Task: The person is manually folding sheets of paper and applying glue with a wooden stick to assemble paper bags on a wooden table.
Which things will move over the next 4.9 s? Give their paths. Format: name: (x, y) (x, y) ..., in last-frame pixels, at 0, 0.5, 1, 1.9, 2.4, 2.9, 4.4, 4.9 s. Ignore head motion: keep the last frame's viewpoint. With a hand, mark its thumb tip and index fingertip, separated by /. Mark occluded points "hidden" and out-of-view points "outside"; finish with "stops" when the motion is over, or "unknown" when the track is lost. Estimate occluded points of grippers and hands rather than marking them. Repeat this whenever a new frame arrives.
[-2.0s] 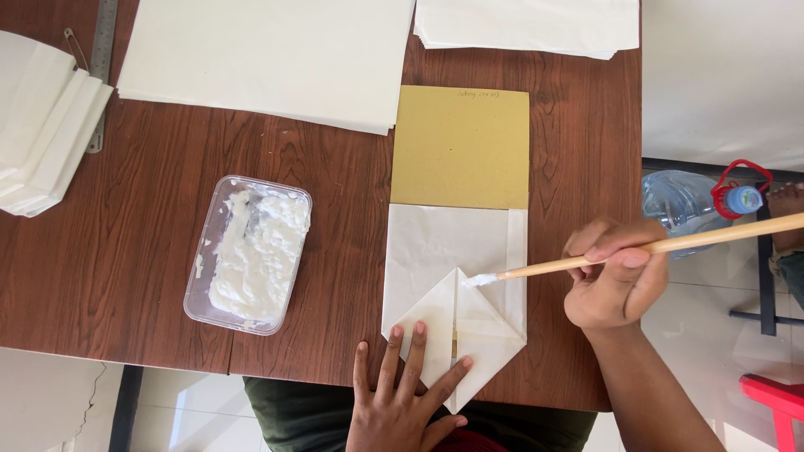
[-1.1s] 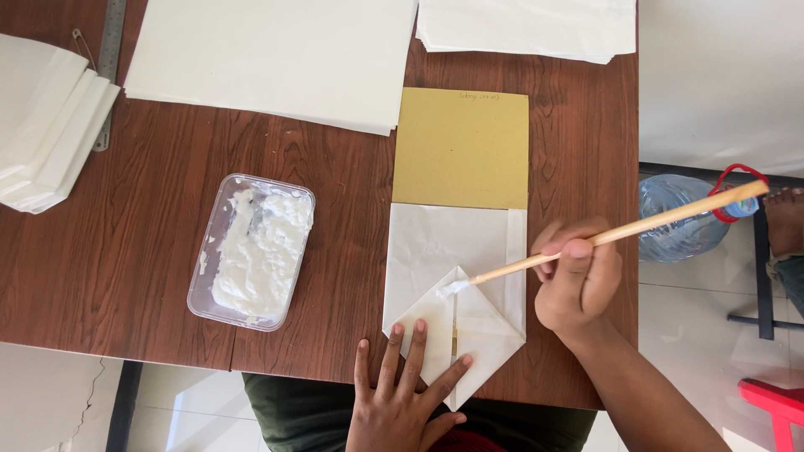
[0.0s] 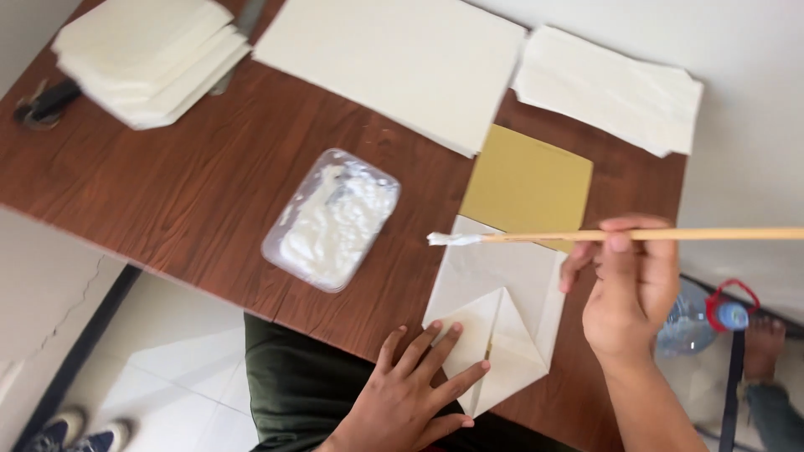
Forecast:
wooden glue stick: (616, 235) (363, 147) (334, 169) stops
left hand: (475, 422)/(487, 365) (457, 410)/(438, 393) (461, 387)/(452, 381) (466, 372)/(470, 360) (466, 326)/(467, 307) (465, 329)/(471, 307) (472, 319)/(474, 316) (468, 321)/(476, 320)
right hand: (619, 237)/(606, 233) (338, 155)/(355, 174) (515, 265)/(513, 265) (534, 360)/(528, 357) (532, 347)/(534, 335) (535, 346)/(535, 325) (525, 346)/(522, 344) (531, 346)/(530, 346)

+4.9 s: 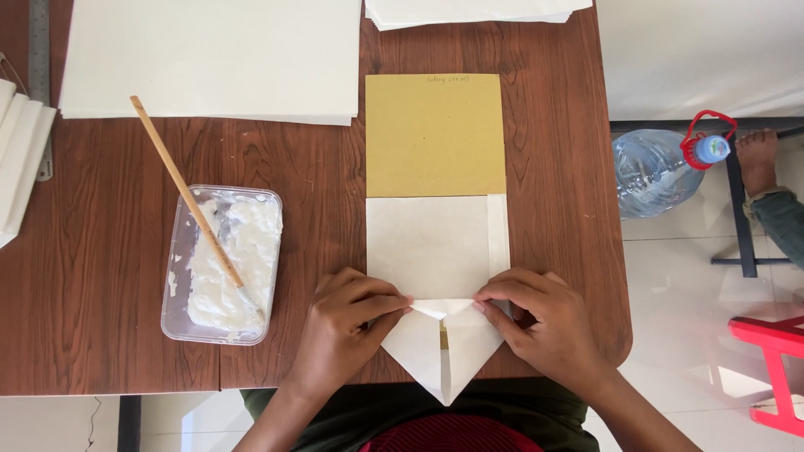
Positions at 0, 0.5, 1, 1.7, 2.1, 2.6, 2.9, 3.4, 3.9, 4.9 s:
left hand: (404, 307)/(409, 305) (392, 306)/(405, 302) (397, 308)/(406, 304) (401, 310)/(407, 312) (398, 312)/(409, 309) (399, 314)/(409, 316) (398, 317)/(409, 316) (404, 353)/(429, 319) (413, 369)/(433, 324) (404, 364)/(421, 317)
right hand: (481, 301)/(480, 302) (490, 301)/(475, 303) (495, 302)/(476, 300) (495, 308)/(476, 307) (491, 307)/(477, 306) (493, 310)/(475, 307) (505, 312)/(479, 315) (501, 336)/(479, 317) (468, 369)/(446, 332) (466, 359)/(458, 324)

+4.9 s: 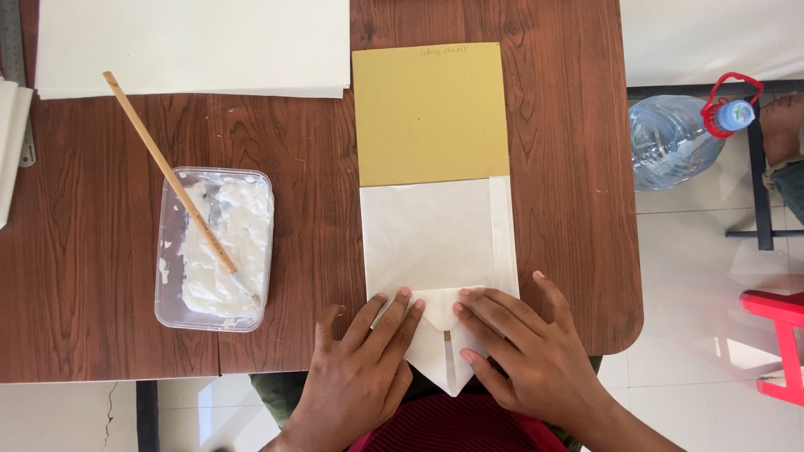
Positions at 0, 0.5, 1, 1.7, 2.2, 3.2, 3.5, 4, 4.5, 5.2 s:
wooden glue stick: (180, 191) (180, 191) (180, 191) (180, 191) (180, 191) (180, 191) (180, 191) (180, 191) (180, 191) (78, 83)
white paper bag on a yellow cardboard template: (440, 270) (440, 268) (440, 269) (441, 267) (438, 240) (440, 233) stops
left hand: (402, 350)/(419, 302) (407, 353)/(432, 318) (408, 347)/(429, 319) (407, 348)/(428, 309) (417, 327)/(417, 281) (438, 386)/(430, 367) (433, 375)/(434, 358) (430, 370)/(428, 372) (380, 373)/(378, 345) (366, 351)/(363, 348)
right hand: (466, 344)/(458, 309) (456, 365)/(439, 326) (454, 372)/(442, 334) (459, 361)/(448, 329) (466, 336)/(455, 288) (455, 337)/(440, 298) (444, 335)/(440, 289) (448, 314)/(438, 285) (288, 221)/(285, 213) outside/(85, 109)

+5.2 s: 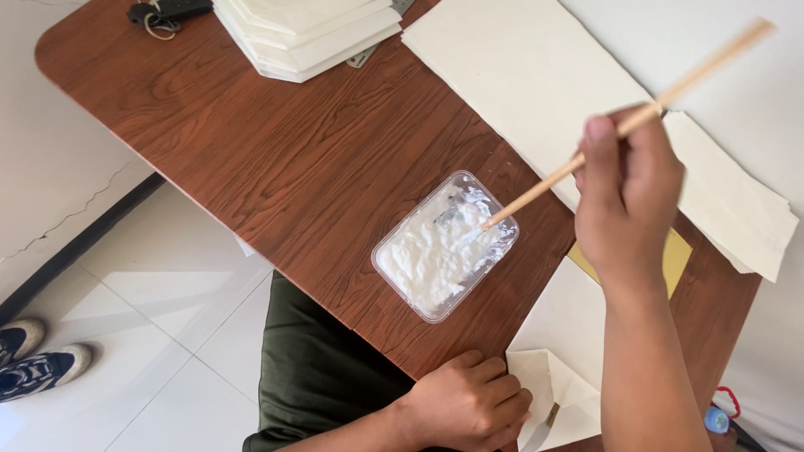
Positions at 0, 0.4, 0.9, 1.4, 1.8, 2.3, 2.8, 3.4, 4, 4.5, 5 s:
wooden glue stick: (609, 141) (597, 198) (698, 247) (655, 262) (701, 409) outside outside outside outside outside outside
left hand: (528, 411)/(508, 403) (522, 411)/(518, 408) (533, 404)/(533, 387) (520, 407)/(540, 389) (523, 390)/(539, 381) (523, 386)/(540, 382) (523, 386)/(538, 383) (522, 384)/(539, 383) (540, 414)/(544, 383) outside/(543, 382) (550, 451)/(545, 383)
right hand: (602, 120)/(591, 150) (574, 196)/(562, 203) (700, 238)/(667, 247) (647, 257)/(620, 255) outside outside outside outside outside outside outside

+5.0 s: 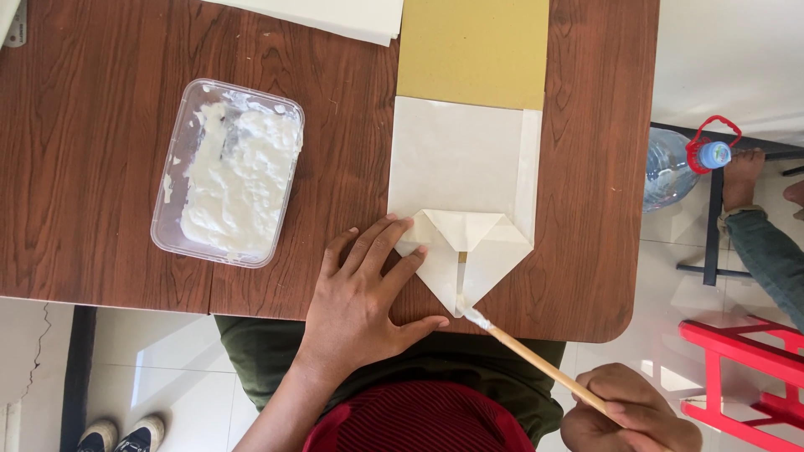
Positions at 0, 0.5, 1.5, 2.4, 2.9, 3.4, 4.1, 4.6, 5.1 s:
wooden glue stick: (572, 385) (586, 382) (549, 378) (560, 395) (574, 384) (616, 240) (227, 99) (214, 95) (214, 95)
white paper bag on a yellow cardboard template: (464, 197) (464, 197) (464, 197) (464, 197) (464, 197) (464, 197) (464, 197) (464, 197) (447, 245)
left hand: (453, 317)/(422, 254) (447, 307)/(419, 254) (385, 275)/(421, 258) (401, 275)/(423, 256) (402, 275)/(423, 256) (395, 296)/(420, 262) (409, 291)/(422, 258) (408, 333)/(421, 266) (421, 314)/(436, 273)
right hand: (639, 416)/(617, 403) (654, 409)/(631, 410) (608, 411)/(586, 396) (609, 423)/(597, 413) (641, 422)/(617, 400) (688, 206)/(684, 248) (148, 62)/(207, 93) (448, 153)/(456, 161) (484, 325)/(483, 313)

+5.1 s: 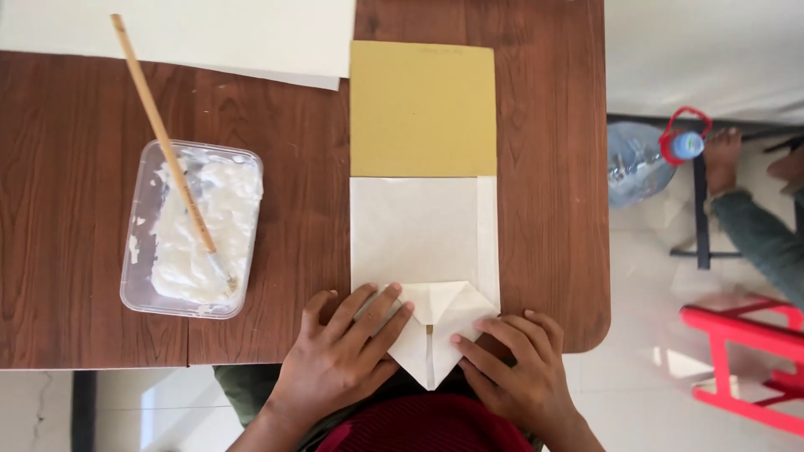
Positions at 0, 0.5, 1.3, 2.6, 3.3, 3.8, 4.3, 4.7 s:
white paper bag on a yellow cardboard template: (425, 269) (426, 275) (427, 269) (428, 261) (428, 259) stops
left hand: (398, 346)/(407, 305) (399, 359)/(407, 358) (406, 355)/(399, 353) (407, 324)/(394, 339) (384, 322)/(414, 318) (376, 335)/(420, 319) (399, 334)/(424, 311) (403, 318)/(410, 321)
right hand: (464, 350)/(459, 339) (466, 346)/(461, 346) (462, 348)/(465, 350) (450, 324)/(462, 332) (433, 315)/(465, 327) (438, 324)/(484, 302) (459, 339)/(483, 307) (434, 326)/(458, 283)

